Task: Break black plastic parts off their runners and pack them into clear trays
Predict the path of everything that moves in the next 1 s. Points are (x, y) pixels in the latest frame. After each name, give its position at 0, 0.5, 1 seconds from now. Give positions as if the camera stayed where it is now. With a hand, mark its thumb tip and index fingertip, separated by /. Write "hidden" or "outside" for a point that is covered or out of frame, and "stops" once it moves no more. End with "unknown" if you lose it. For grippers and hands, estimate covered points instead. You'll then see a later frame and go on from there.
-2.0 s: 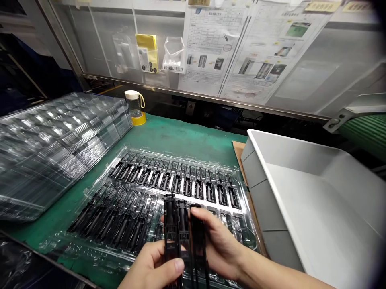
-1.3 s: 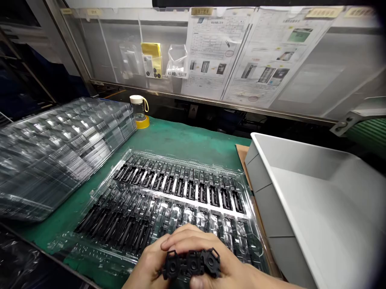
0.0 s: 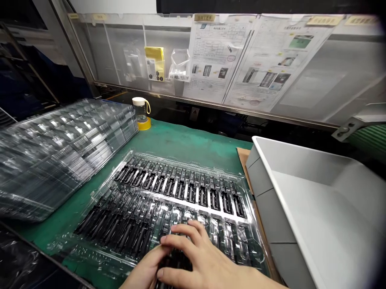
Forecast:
bunch of black plastic parts: (176, 262) (178, 251) (184, 249)
left hand: (176, 240)/(186, 236) (188, 268)/(190, 246) (165, 237)/(162, 224)
right hand: (170, 287)/(162, 249) (185, 230)/(182, 207) (188, 213)/(187, 207)

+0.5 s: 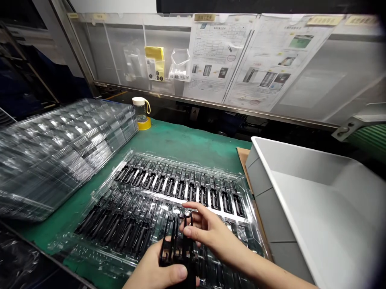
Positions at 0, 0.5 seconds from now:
left hand: (188, 267)/(190, 246) (165, 237)/(162, 224)
right hand: (186, 229)/(183, 207) (188, 212)/(187, 207)

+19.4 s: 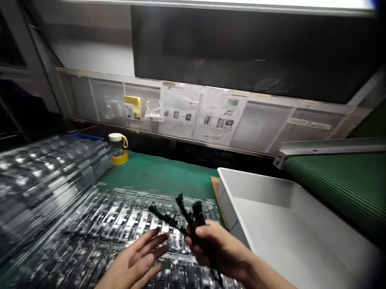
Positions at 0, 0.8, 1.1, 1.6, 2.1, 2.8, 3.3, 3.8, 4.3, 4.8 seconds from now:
bunch of black plastic parts: (196, 230) (136, 262) (134, 276) (140, 279) (140, 283) outside (141, 288) (143, 266) (142, 287) outside
right hand: (196, 231)/(190, 234) (149, 255)/(146, 251) (140, 278)/(141, 278) (141, 274)/(140, 279) (144, 273)/(137, 273) (145, 270)/(137, 269) (146, 269)/(137, 268) (145, 279)/(137, 277) outside/(129, 282) outside/(131, 281)

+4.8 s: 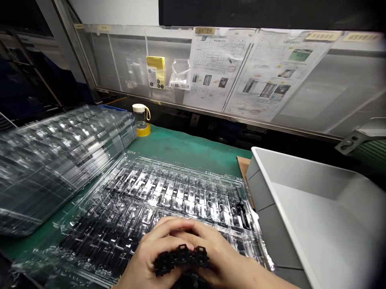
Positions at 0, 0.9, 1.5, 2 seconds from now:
bunch of black plastic parts: (182, 259) (228, 208) stops
left hand: (188, 259)/(199, 252) (226, 214)/(245, 220) (226, 231)/(238, 215) (220, 222)/(231, 212)
right hand: (193, 262)/(170, 239) (236, 174)/(230, 173) stops

